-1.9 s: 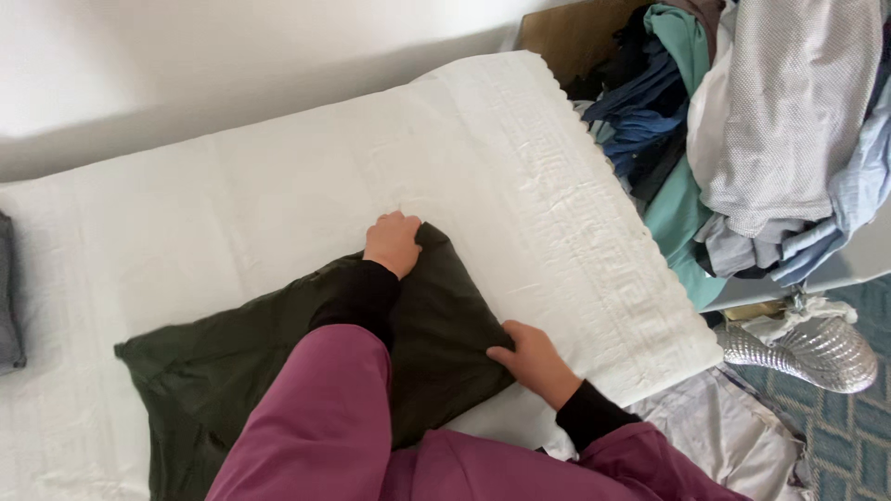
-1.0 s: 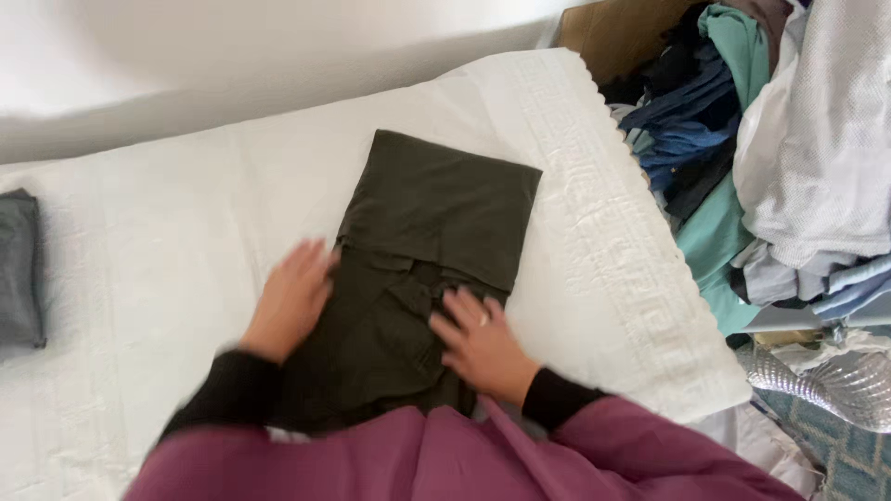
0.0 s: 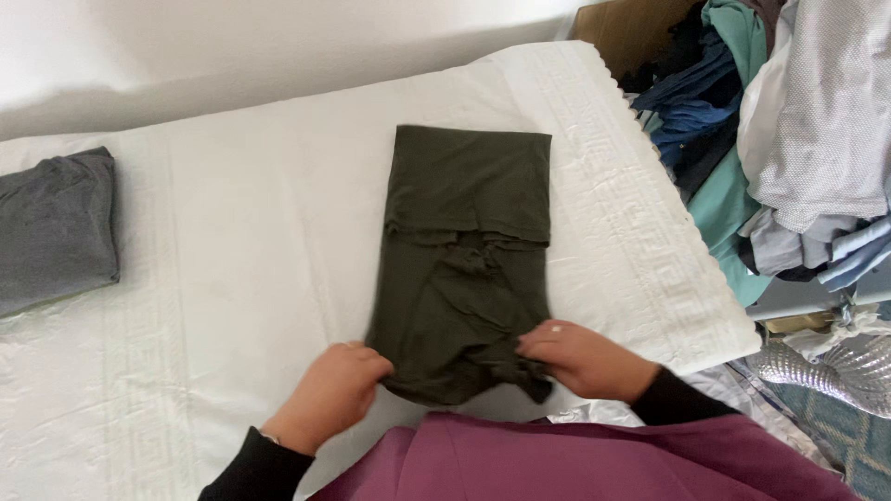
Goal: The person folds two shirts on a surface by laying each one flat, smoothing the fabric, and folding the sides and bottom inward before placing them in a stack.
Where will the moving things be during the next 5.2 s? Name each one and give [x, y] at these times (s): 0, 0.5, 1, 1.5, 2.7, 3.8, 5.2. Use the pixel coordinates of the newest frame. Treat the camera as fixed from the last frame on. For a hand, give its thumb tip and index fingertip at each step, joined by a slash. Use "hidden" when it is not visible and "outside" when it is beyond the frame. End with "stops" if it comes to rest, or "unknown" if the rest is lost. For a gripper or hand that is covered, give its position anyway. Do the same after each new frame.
dark olive green T-shirt: [466, 262] [482, 275] [484, 215] [479, 200] [471, 206] stops
left hand: [369, 387]/[385, 379] [394, 368]/[426, 369] [414, 146]/[405, 145] [406, 179]/[388, 152] [486, 270]/[449, 213] [446, 251]/[394, 219] [537, 282]/[544, 253]
right hand: [537, 364]/[518, 357] [591, 345]/[553, 337] [565, 158]/[543, 164] [548, 172]/[553, 163] [423, 211]/[408, 206] [420, 178]/[408, 152] [501, 252]/[503, 220]

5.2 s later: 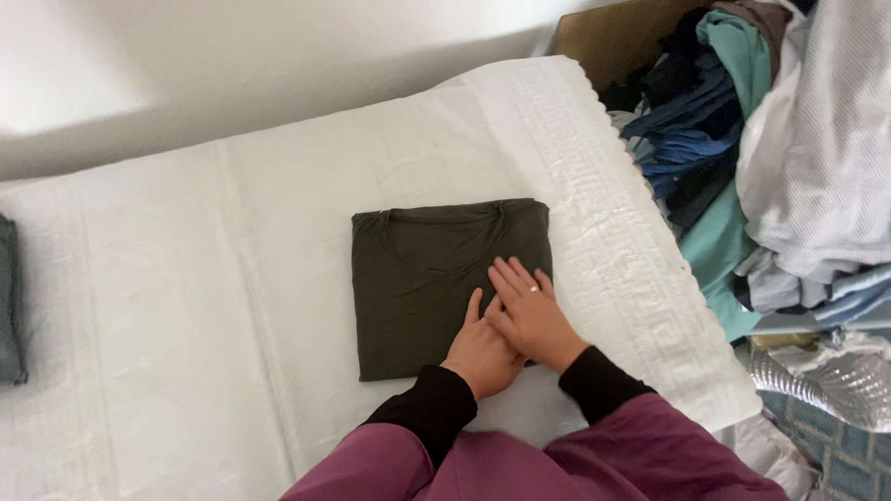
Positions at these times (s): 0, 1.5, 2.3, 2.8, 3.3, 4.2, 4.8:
dark olive green T-shirt: [448, 288] [449, 280] [443, 273] [454, 283] [454, 283] [456, 278] [299, 313]
left hand: [529, 352]/[537, 315] [494, 349]/[509, 315] [492, 342]/[500, 317] [451, 312]/[445, 265] [423, 297]/[406, 248] [377, 291]/[360, 291] [194, 322]/[202, 277]
right hand: [487, 311]/[489, 270] [439, 215]/[448, 209] [431, 191]/[442, 196] [468, 305]/[470, 264] [507, 277]/[518, 240] [530, 279]/[542, 276] [389, 310]/[381, 271]

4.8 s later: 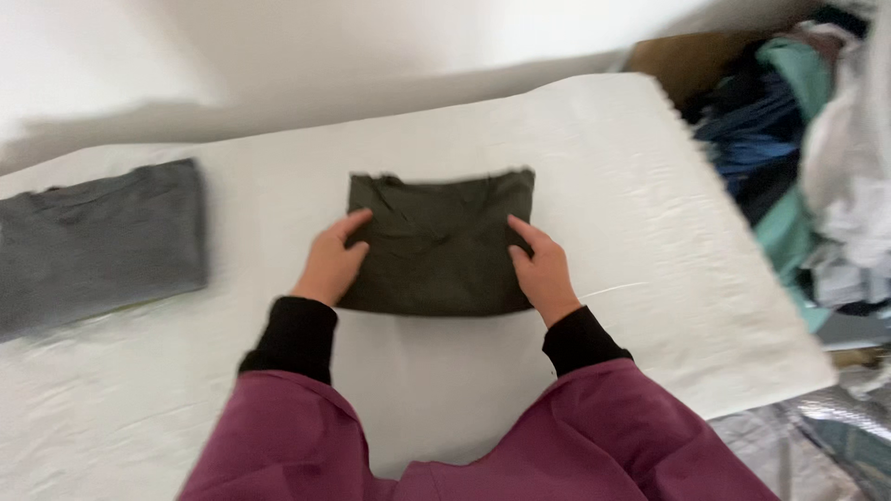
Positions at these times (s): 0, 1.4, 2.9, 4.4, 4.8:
dark olive green T-shirt: [439, 246] [111, 254] [165, 230] stops
left hand: [361, 244]/[368, 210] outside [99, 247]/[52, 223] [438, 404]/[426, 356] [435, 406]/[420, 359]
right hand: [514, 247]/[510, 215] [165, 256]/[161, 204] [140, 248]/[168, 202] [654, 327]/[662, 293] [676, 319]/[690, 287]

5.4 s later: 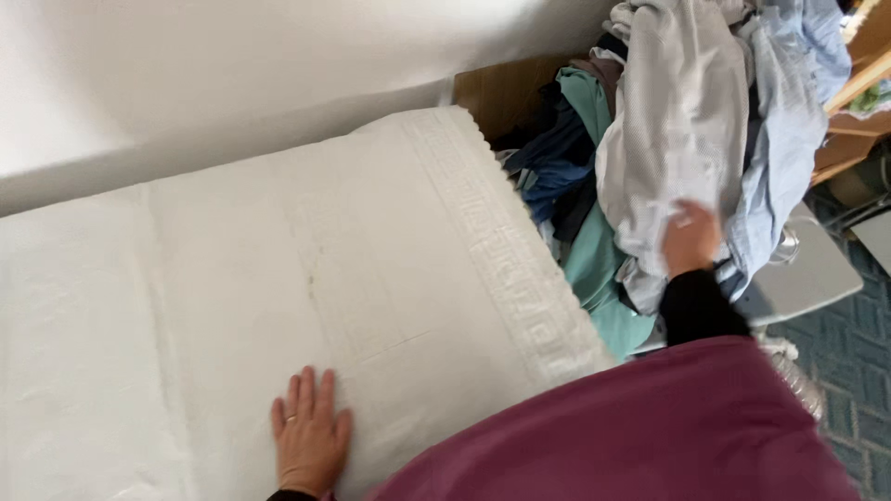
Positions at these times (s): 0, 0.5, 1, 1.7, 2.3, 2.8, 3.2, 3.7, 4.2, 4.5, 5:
light blue T-shirt: [787, 139] [787, 189] [787, 237] [454, 331] [454, 332] [308, 305] [281, 299] [313, 302] [313, 320] [286, 356] [309, 427]
left hand: [348, 414]/[329, 374] [345, 412]/[333, 375] [346, 413]/[334, 375] [309, 414]/[288, 378] [360, 353]/[346, 315] [113, 357]/[88, 328] [362, 317]/[372, 268] [366, 331]/[375, 316] [239, 405]/[236, 347] outside/[164, 491] outside

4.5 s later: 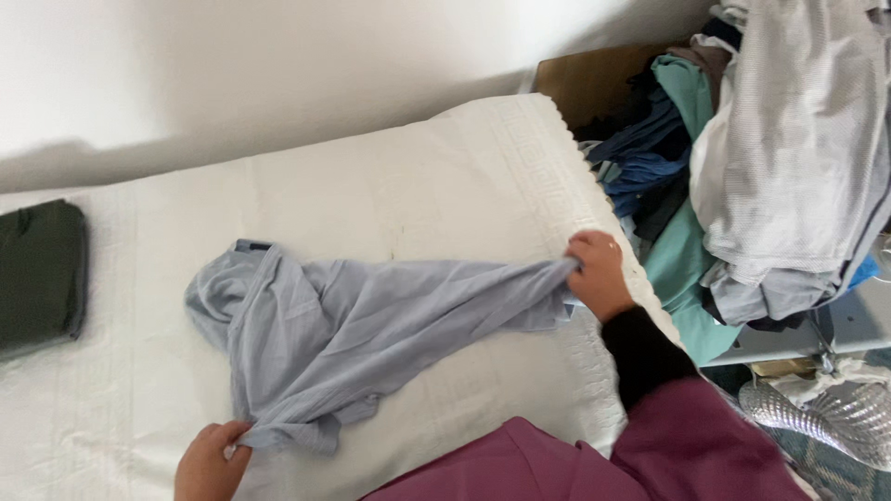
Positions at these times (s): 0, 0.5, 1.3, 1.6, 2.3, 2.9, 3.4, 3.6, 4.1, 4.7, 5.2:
light blue T-shirt: [365, 320] [379, 388] [382, 388] [412, 341] [412, 319] [388, 269] [383, 300] [389, 301] [398, 303] [389, 306] [389, 298]
left hand: [246, 447]/[252, 426] [183, 458]/[166, 456] [250, 340]/[237, 315] [271, 281]/[262, 270] [280, 270]/[278, 266] [281, 262]/[262, 223] [251, 456]/[182, 451] [242, 472]/[182, 468] [194, 496]/outside outside/[159, 483] [291, 338]/[281, 310]
right hand: [576, 277]/[568, 262] [566, 350]/[562, 349] [530, 334]/[520, 332] [540, 214]/[540, 192] [539, 220]/[545, 222] [521, 234]/[519, 222] [603, 338]/[588, 334] [633, 359]/[618, 360] [628, 385]/[623, 384] [506, 320]/[498, 294] [440, 290]/[433, 264]

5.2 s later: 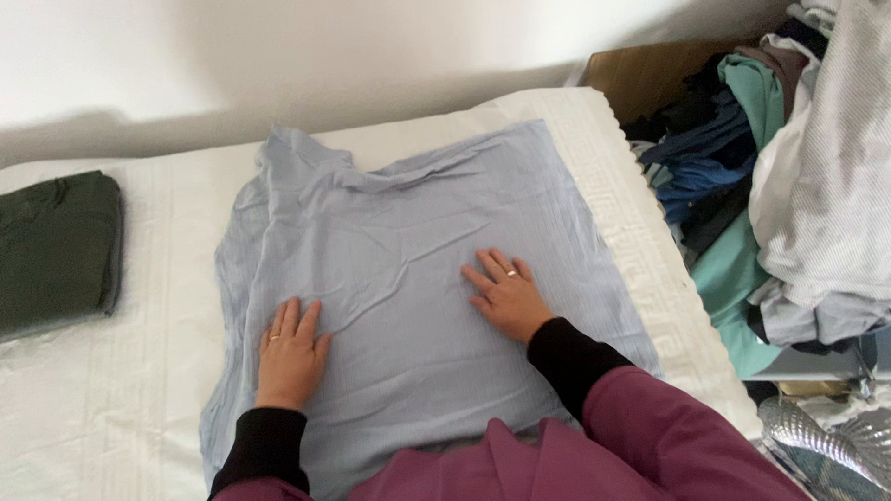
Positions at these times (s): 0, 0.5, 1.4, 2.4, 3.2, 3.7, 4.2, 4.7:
light blue T-shirt: [418, 299] [418, 299] [420, 276] [427, 272] [421, 285] stops
left hand: [322, 338]/[312, 307] [338, 269]/[336, 250] [376, 189]/[373, 175] [336, 153]/[337, 153] [396, 169]/[398, 153] [404, 263]/[400, 232] [249, 445]/[209, 425] [296, 488]/[246, 451]
right hand: [477, 297]/[470, 268] [511, 227]/[508, 206] [540, 141]/[537, 130] [566, 127]/[561, 120] [544, 143]/[543, 127] [548, 230]/[554, 202] [617, 345]/[616, 315] [611, 410]/[615, 383]

